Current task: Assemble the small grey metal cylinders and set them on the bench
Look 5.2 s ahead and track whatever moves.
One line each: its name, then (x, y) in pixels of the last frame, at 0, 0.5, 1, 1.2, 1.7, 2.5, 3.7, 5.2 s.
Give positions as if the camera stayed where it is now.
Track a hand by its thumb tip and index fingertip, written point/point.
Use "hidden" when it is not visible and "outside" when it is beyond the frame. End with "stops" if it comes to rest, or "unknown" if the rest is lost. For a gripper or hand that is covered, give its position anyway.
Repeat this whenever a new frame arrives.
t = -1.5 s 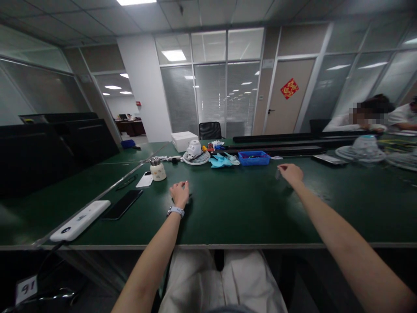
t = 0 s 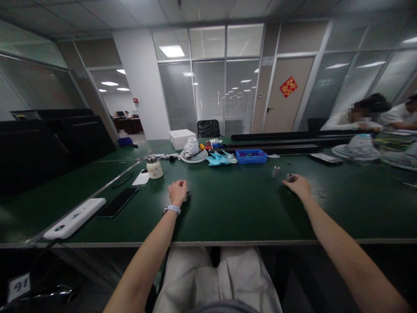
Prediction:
small grey metal cylinder: (290, 178) (213, 183) (211, 186) (210, 184) (211, 184) (275, 175) (285, 175) (285, 175)
left hand: (185, 181)/(185, 184) (206, 183)/(206, 180) (208, 179)/(207, 178) (200, 179)/(199, 178) (196, 184)/(193, 184) (186, 184)/(190, 188) stops
right hand: (282, 180)/(289, 176) (210, 190)/(211, 181) (205, 191)/(207, 181) (205, 190)/(208, 181) (205, 189)/(209, 178) (271, 175)/(276, 169) (196, 188)/(197, 187) (273, 169)/(280, 166)

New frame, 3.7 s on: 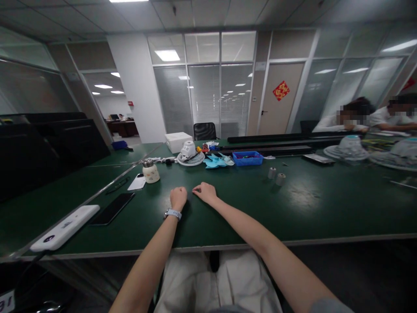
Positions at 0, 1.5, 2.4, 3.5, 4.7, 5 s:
small grey metal cylinder: (272, 173) (272, 173) (261, 170) (209, 188) (254, 172) (261, 172)
left hand: (182, 189)/(187, 194) (185, 191)/(189, 194) (187, 190)/(191, 195) (206, 181)/(205, 183) (188, 187)/(194, 189) (189, 188)/(194, 190)
right hand: (193, 192)/(194, 191) (269, 171)/(276, 168) (256, 169)/(259, 167) (204, 192)/(209, 182) (252, 175)/(255, 170) (256, 176)/(256, 171)

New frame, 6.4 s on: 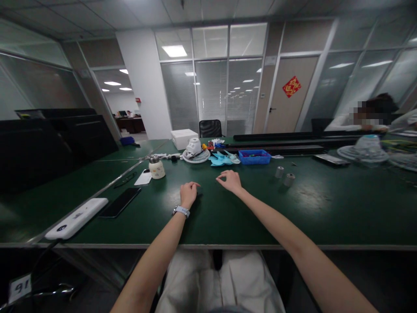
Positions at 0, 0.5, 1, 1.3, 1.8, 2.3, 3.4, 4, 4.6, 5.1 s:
small grey metal cylinder: (289, 180) (289, 180) (289, 180) (289, 180) (289, 180) (289, 180) (214, 186) (210, 188) (216, 186) (283, 175)
left hand: (194, 185)/(200, 186) (194, 185)/(200, 187) (195, 185)/(200, 187) (195, 185)/(201, 187) (195, 185)/(201, 187) (195, 185)/(201, 188) (209, 184)/(209, 179) (205, 179)/(206, 178) (197, 183)/(197, 182) (194, 182)/(197, 184)
right hand: (216, 179)/(218, 179) (218, 183)/(219, 182) (244, 168)/(241, 164) (279, 165)/(280, 160) (278, 166)/(279, 162) (280, 166)/(281, 164) (211, 192)/(211, 186) (206, 193)/(208, 186) (211, 190)/(214, 181) (278, 176)/(284, 171)

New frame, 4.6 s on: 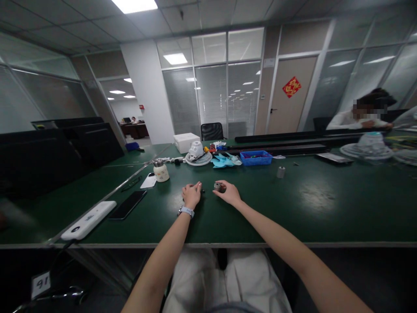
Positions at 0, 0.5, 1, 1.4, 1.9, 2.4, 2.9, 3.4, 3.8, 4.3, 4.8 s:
small grey metal cylinder: (218, 187) (285, 175) (291, 178) stops
small grey metal cylinder: (281, 172) (281, 172) (281, 172) (281, 172) (281, 172) (281, 172) (281, 172) (277, 168) (225, 185) (221, 186) (219, 186)
right hand: (215, 191)/(216, 183) (280, 176)/(286, 171) (257, 168)/(263, 161) (201, 192)/(204, 190) (276, 166)/(278, 165) (293, 171)/(296, 171) (290, 167)/(301, 163) (273, 169)/(281, 169) (223, 184)/(226, 181) (215, 190)/(217, 185) (215, 190)/(218, 185)

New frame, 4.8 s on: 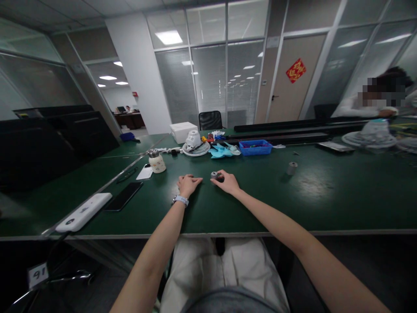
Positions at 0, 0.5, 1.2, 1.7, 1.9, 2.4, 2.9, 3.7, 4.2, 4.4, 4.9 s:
small grey metal cylinder: (292, 168) (292, 168) (292, 168) (292, 168) (292, 168) (292, 168) (292, 168) (294, 166) (221, 176) stops
small grey metal cylinder: (216, 177) (234, 173) (271, 174) (303, 174) stops
left hand: (202, 179)/(200, 180) (190, 177)/(196, 180) (189, 178)/(193, 182) (189, 179)/(194, 182) (189, 178)/(194, 182) (189, 179)/(194, 183) (190, 179)/(195, 183) (191, 179)/(195, 183) (197, 178)/(202, 182) (208, 175)/(209, 172) (219, 171)/(217, 170)
right hand: (212, 181)/(216, 175) (229, 178)/(230, 169) (288, 166)/(308, 155) (199, 182)/(201, 177) (203, 182)/(204, 182) (306, 163)/(305, 159) (307, 167)/(306, 164) (287, 166)/(301, 168) (220, 172)/(226, 172) (214, 173)/(219, 172) (215, 179)/(219, 174)

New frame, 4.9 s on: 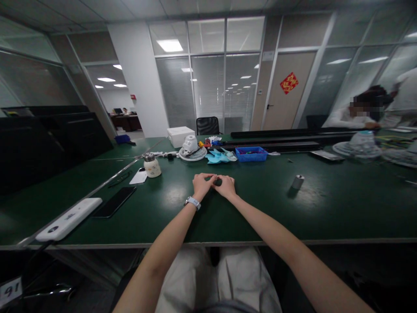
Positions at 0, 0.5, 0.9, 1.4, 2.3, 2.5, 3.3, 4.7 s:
small grey metal cylinder: (217, 182) (215, 180) (215, 180) (234, 173) (287, 171) stops
small grey metal cylinder: (298, 182) (298, 182) (298, 182) (298, 182) (298, 182) (298, 182) (298, 182) (286, 178)
left hand: (215, 176)/(213, 176) (203, 177)/(201, 177) (202, 182)/(199, 179) (193, 179)/(195, 179) stops
right hand: (211, 185)/(215, 179) (210, 184)/(214, 179) (209, 184)/(214, 171) (230, 174)/(232, 171) (263, 175)/(268, 170) (231, 176)/(230, 172) (263, 159)/(266, 159) (277, 179)/(282, 174)

